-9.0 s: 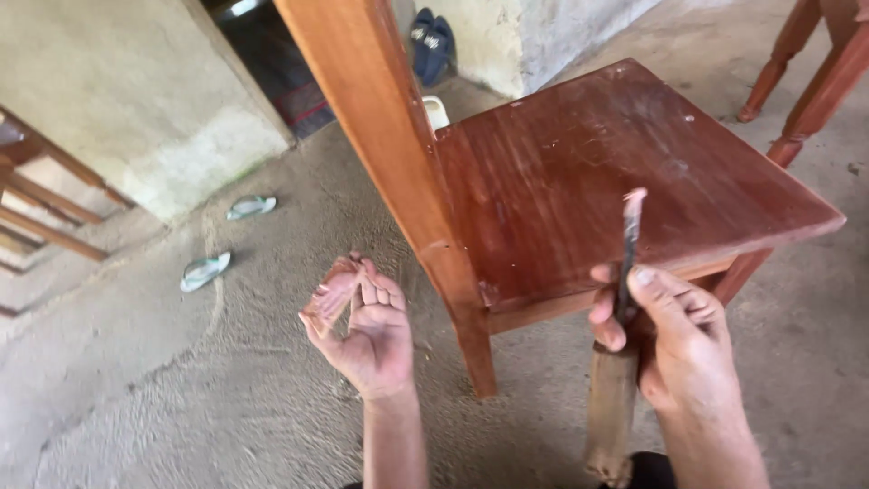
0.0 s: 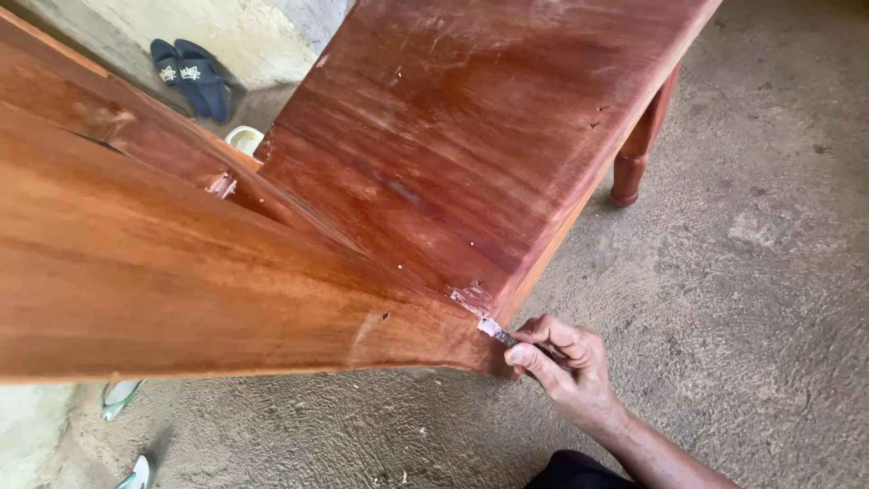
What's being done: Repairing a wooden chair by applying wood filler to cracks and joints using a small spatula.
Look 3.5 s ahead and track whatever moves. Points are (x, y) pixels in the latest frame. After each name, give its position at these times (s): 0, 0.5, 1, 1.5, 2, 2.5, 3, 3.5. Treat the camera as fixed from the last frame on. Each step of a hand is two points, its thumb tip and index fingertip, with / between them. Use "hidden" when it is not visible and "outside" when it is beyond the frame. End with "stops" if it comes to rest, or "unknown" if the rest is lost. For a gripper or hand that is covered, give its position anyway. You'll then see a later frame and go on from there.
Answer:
wooden-handled metal spatula: (532, 353) (538, 350) (625, 373) outside outside outside outside (627, 468)
small wood scrap with pink filler: hidden hidden outside outside (360, 424) (364, 425) (368, 431) (375, 448)
right hand: (513, 353)/(516, 353) (511, 351)/(517, 351) (606, 384)/(583, 364) (572, 488)/(523, 478) (490, 467)/(506, 465) (463, 454)/(480, 439) outside/(487, 474) (539, 458)/(514, 445)

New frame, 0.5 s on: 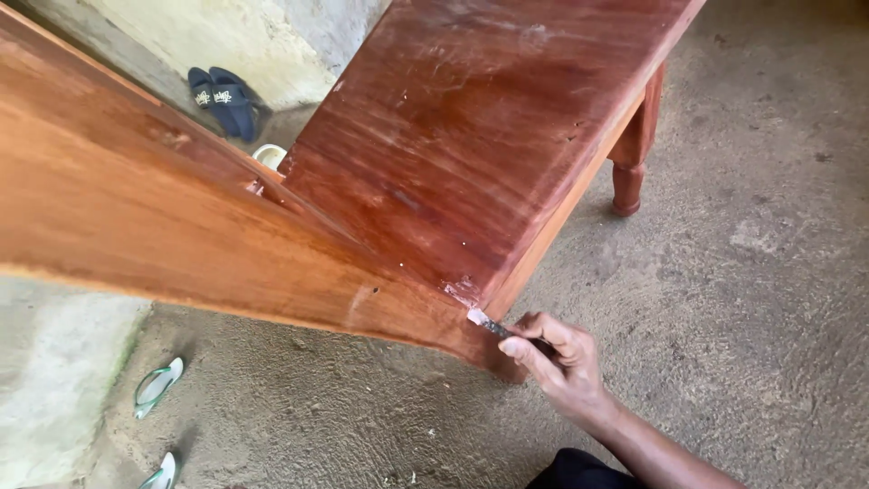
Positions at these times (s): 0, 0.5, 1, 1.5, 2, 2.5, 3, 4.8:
wooden-handled metal spatula: (532, 346) (609, 362) (618, 481) (599, 472) (572, 460) (581, 480) (605, 442) (560, 321)
small wood scrap with pink filler: hidden (290, 478) (358, 463) (366, 410) (370, 410) (373, 415) (379, 430) hidden
right hand: (508, 347)/(513, 347) (593, 373)/(572, 356) (552, 456)/(508, 446) (481, 441)/(495, 438) (457, 430)/(472, 418) (464, 465)/(479, 450) (528, 438)/(505, 426) (536, 326)/(532, 317)

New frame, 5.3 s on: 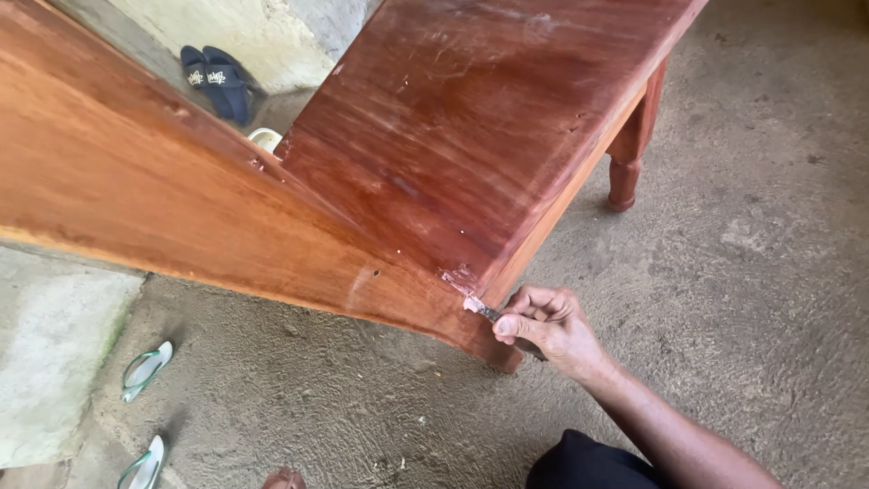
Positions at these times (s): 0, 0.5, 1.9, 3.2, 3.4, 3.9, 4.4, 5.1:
wooden-handled metal spatula: (519, 336) (526, 355) (573, 381) (622, 406) (623, 400) (623, 396) (633, 398) (618, 392)
right hand: (501, 326)/(507, 329) (506, 345)/(513, 350) (547, 353)/(546, 362) (515, 338)/(526, 367) (513, 334)/(523, 363) (509, 330)/(522, 359) (519, 327)/(533, 360) (512, 334)/(524, 360)

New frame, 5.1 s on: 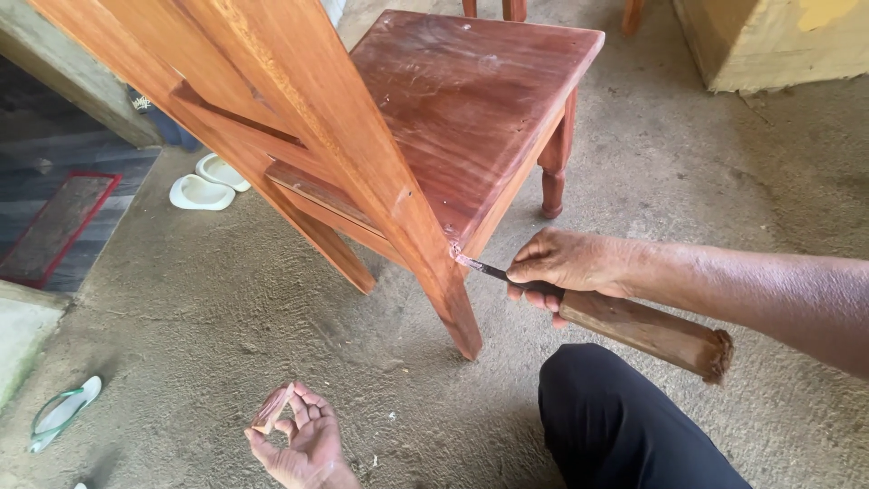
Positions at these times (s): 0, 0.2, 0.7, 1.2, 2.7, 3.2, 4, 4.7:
wooden-handled metal spatula: (591, 308) (593, 306) (598, 302) (610, 310) (503, 384) (517, 382) (512, 372) (543, 363)
right hand: (506, 276)/(516, 299) (507, 274)/(516, 297) (505, 271)/(517, 294) (519, 278)/(531, 302) (487, 311)/(472, 330) (490, 306)/(480, 326) (484, 297)/(475, 315) (501, 285)/(491, 305)

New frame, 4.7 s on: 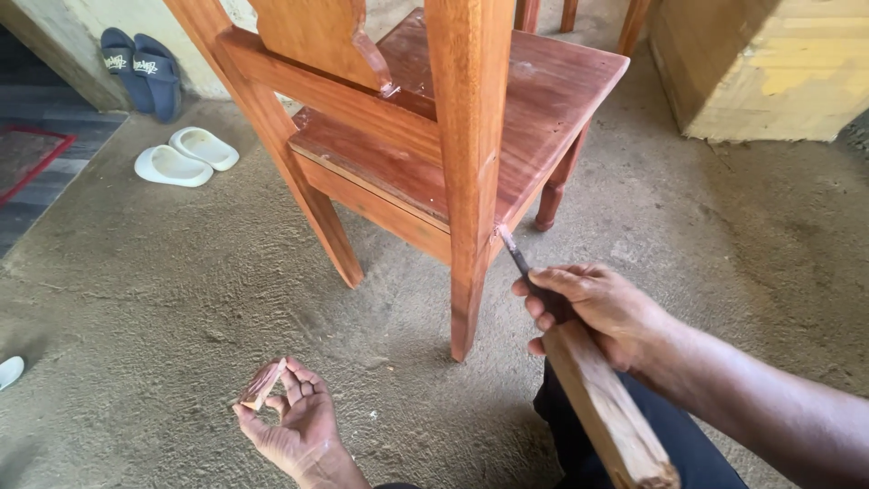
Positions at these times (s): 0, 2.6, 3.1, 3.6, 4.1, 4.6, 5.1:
wooden-handled metal spatula: (573, 348) (521, 307) (519, 303) (537, 306) (640, 319) (498, 371) (670, 216)
small wood scrap with pink filler: (262, 383) hidden hidden outside (320, 375) (308, 394) (279, 373)
right hand: (534, 272)/(521, 292) (506, 301)/(509, 307) (504, 299)/(510, 307) (518, 300)/(523, 309) (609, 271)/(593, 271) (520, 305)/(506, 313) (609, 245)/(591, 240)

